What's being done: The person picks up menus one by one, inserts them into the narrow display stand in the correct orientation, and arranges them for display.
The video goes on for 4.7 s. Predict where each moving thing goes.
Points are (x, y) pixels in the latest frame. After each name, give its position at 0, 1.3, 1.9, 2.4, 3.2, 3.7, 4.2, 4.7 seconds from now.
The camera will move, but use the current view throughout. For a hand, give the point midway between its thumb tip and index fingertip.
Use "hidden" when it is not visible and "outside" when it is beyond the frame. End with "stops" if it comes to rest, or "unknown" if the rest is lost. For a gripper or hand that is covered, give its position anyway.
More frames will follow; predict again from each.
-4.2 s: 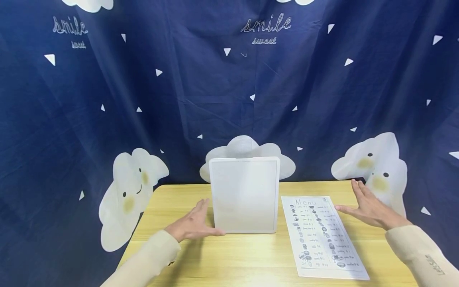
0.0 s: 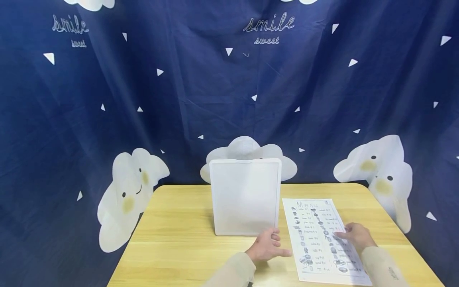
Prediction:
white paper menu sheet: (322, 237) (318, 229) (318, 227) (317, 223) (317, 219) (315, 215) (315, 212) (314, 205)
left hand: (285, 244) (283, 249) (280, 243) (278, 238) (273, 233) (268, 229) (265, 227) (262, 221)
right hand: (340, 233) (341, 234) (340, 231) (342, 229) (349, 212) (353, 201) (356, 197) (358, 193)

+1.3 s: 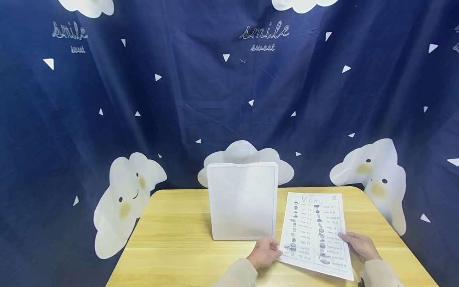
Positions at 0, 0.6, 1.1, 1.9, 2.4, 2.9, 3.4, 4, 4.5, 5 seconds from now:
white paper menu sheet: (315, 232) (315, 230) (314, 226) (314, 222) (312, 218) (312, 215) (311, 208) (307, 199) (302, 194) (297, 188)
left hand: (280, 252) (278, 246) (275, 242) (271, 236) (266, 232) (262, 230) (259, 224) (254, 218) (249, 213) (244, 209)
right hand: (338, 237) (337, 234) (338, 232) (346, 215) (349, 204) (352, 199) (353, 195) (350, 186) (346, 181) (341, 175)

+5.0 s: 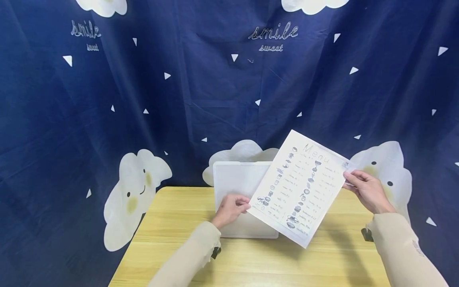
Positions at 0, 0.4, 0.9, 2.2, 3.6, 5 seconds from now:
white paper menu sheet: (302, 187) (298, 182) (292, 176) (281, 159) (273, 137) (270, 122)
left hand: (249, 207) (245, 203) (241, 198) (230, 184) (222, 165) (215, 151)
right hand: (346, 176) (341, 171) (336, 164) (326, 146) (319, 120) (315, 101)

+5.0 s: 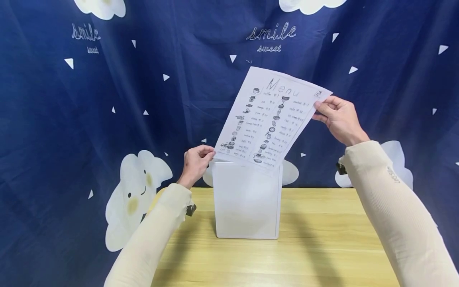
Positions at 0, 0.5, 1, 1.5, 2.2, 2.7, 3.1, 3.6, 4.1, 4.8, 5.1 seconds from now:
white paper menu sheet: (268, 122) (266, 118) (263, 112) (262, 110) (262, 111) (262, 111) (262, 111) (261, 113) stops
left hand: (213, 152) (210, 146) (208, 142) (209, 141) (208, 142) (211, 146) (213, 150) (215, 153) stops
right hand: (312, 101) (311, 93) (309, 86) (309, 80) (309, 82) (308, 84) (306, 84) (303, 82) (300, 82) stops

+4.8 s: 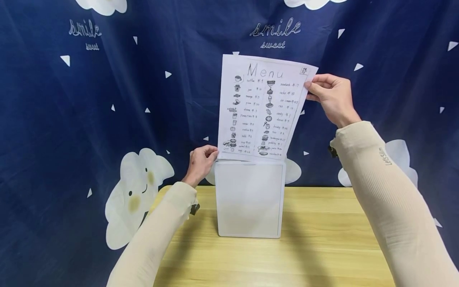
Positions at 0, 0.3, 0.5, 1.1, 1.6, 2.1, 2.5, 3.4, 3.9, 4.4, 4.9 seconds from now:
right hand: (305, 82) (304, 83) (304, 83) (304, 82) (301, 82) (301, 82) (301, 82) (295, 79) (296, 77) (295, 67) (295, 66)

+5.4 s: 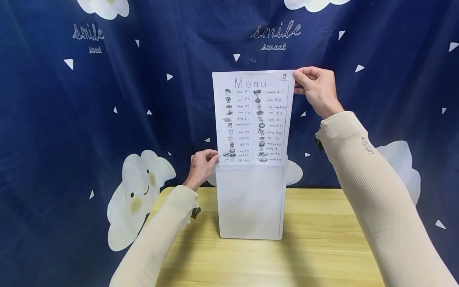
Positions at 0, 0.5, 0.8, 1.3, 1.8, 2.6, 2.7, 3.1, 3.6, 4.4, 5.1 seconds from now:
white paper menu sheet: (253, 121) (253, 124) (254, 126) (253, 129) (253, 131) (253, 133) (253, 133) (253, 135) (253, 137) (252, 140) (252, 143)
right hand: (292, 74) (292, 78) (292, 80) (292, 83) (292, 85) (292, 89) (292, 89) (291, 91) (291, 93) (290, 96) (289, 99)

